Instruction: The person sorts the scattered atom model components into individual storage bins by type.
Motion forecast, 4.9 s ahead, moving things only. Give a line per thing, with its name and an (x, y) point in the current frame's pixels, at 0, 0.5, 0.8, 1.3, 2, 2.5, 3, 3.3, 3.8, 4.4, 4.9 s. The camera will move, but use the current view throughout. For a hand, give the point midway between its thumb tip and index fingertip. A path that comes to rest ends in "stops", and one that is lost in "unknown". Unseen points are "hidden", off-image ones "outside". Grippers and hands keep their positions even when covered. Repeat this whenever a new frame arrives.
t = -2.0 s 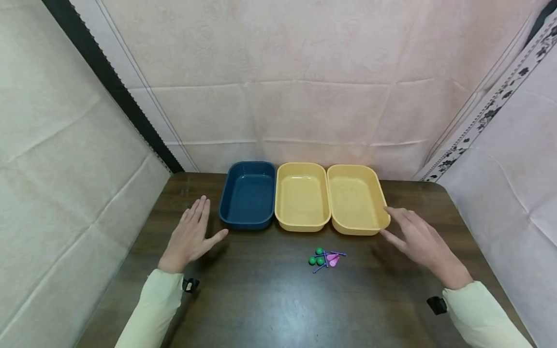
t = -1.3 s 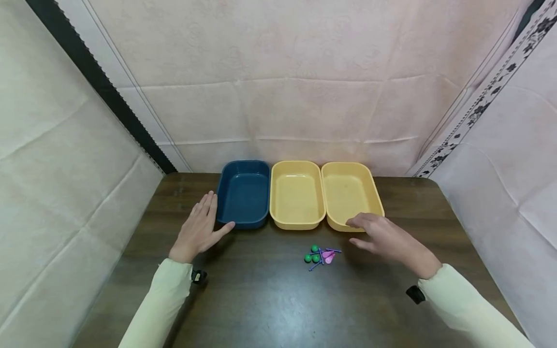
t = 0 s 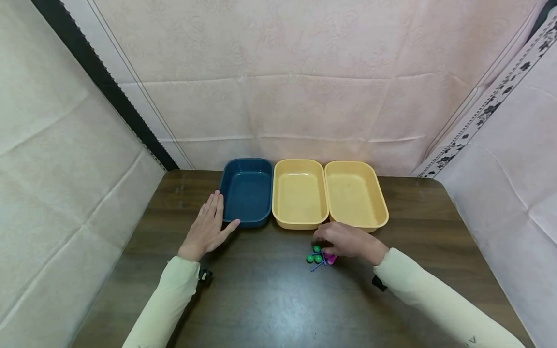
green atom ball: (317, 249) (316, 249) (315, 247) (314, 244) (300, 217) (284, 201) (269, 195) (264, 198) (262, 201) (258, 215) hidden
right hand: (316, 248) (315, 252) (314, 250) (313, 247) (299, 222) (283, 206) (268, 199) (262, 202) (260, 203) (268, 197) (288, 202)

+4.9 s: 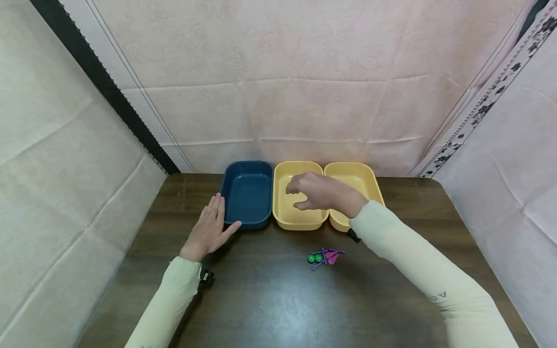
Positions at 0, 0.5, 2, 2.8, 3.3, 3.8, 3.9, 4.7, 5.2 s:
green atom ball: (319, 258) (319, 258) (318, 259) (319, 257) (320, 246) (316, 230) (314, 227) (287, 205) (275, 200)
right hand: (289, 202) (309, 220) (319, 261) (318, 259) (320, 250) (317, 234) (314, 230) (286, 210) (273, 204)

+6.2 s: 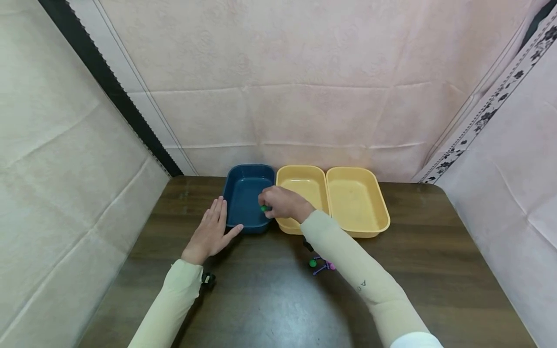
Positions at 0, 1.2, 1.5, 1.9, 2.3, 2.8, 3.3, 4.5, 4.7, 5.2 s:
green atom ball: (264, 208) (263, 222) stops
green atom ball: (312, 263) (312, 263) (312, 263) (312, 263) (312, 263) (312, 263) (312, 264) (294, 227) (290, 219) (275, 209)
right hand: (261, 211) (291, 215) (297, 225) (304, 240) (309, 252) (312, 263) (311, 266) (292, 231) (287, 222) (273, 213)

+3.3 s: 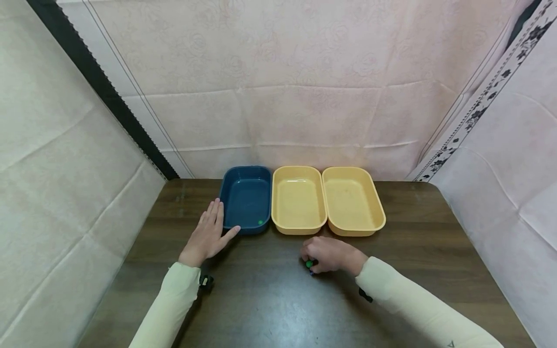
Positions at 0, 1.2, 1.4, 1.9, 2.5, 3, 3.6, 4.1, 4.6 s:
green atom ball: (309, 264) (291, 227) (286, 219) (272, 210) (263, 207) (258, 210) hidden hidden hidden
right hand: (308, 266) (289, 231) (284, 222) (269, 214) (260, 210) (259, 207) (283, 203) (309, 215) (325, 236)

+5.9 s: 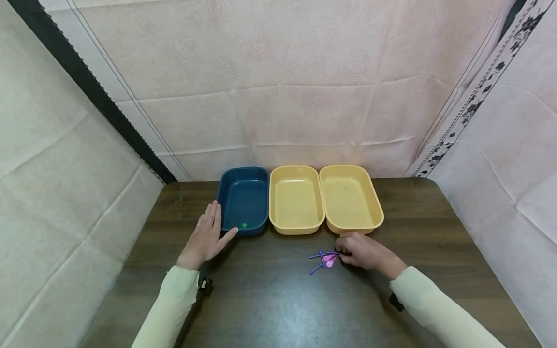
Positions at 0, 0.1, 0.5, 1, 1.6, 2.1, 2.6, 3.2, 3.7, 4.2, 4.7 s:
purple bond stick: (333, 253) (333, 253) (334, 253) (337, 248) (331, 223) (320, 203) (313, 197) (306, 202) (308, 208) stops
right hand: (339, 256) (339, 256) (339, 254) (341, 250) (337, 225) (326, 205) (318, 199) (309, 202) (309, 204) (316, 219) (317, 240)

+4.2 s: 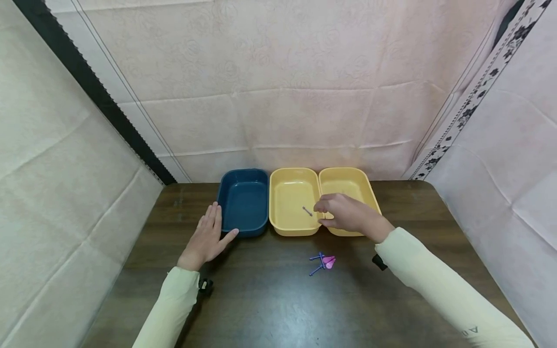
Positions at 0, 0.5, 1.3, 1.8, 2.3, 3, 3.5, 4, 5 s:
purple bond stick: (316, 271) (316, 271) (316, 271) (315, 272) (316, 267) (316, 243) (310, 225) (305, 216) (302, 228)
right hand: (316, 219) (318, 240) (318, 269) (320, 271) (318, 268) (319, 245) (314, 228) (308, 219) (311, 214)

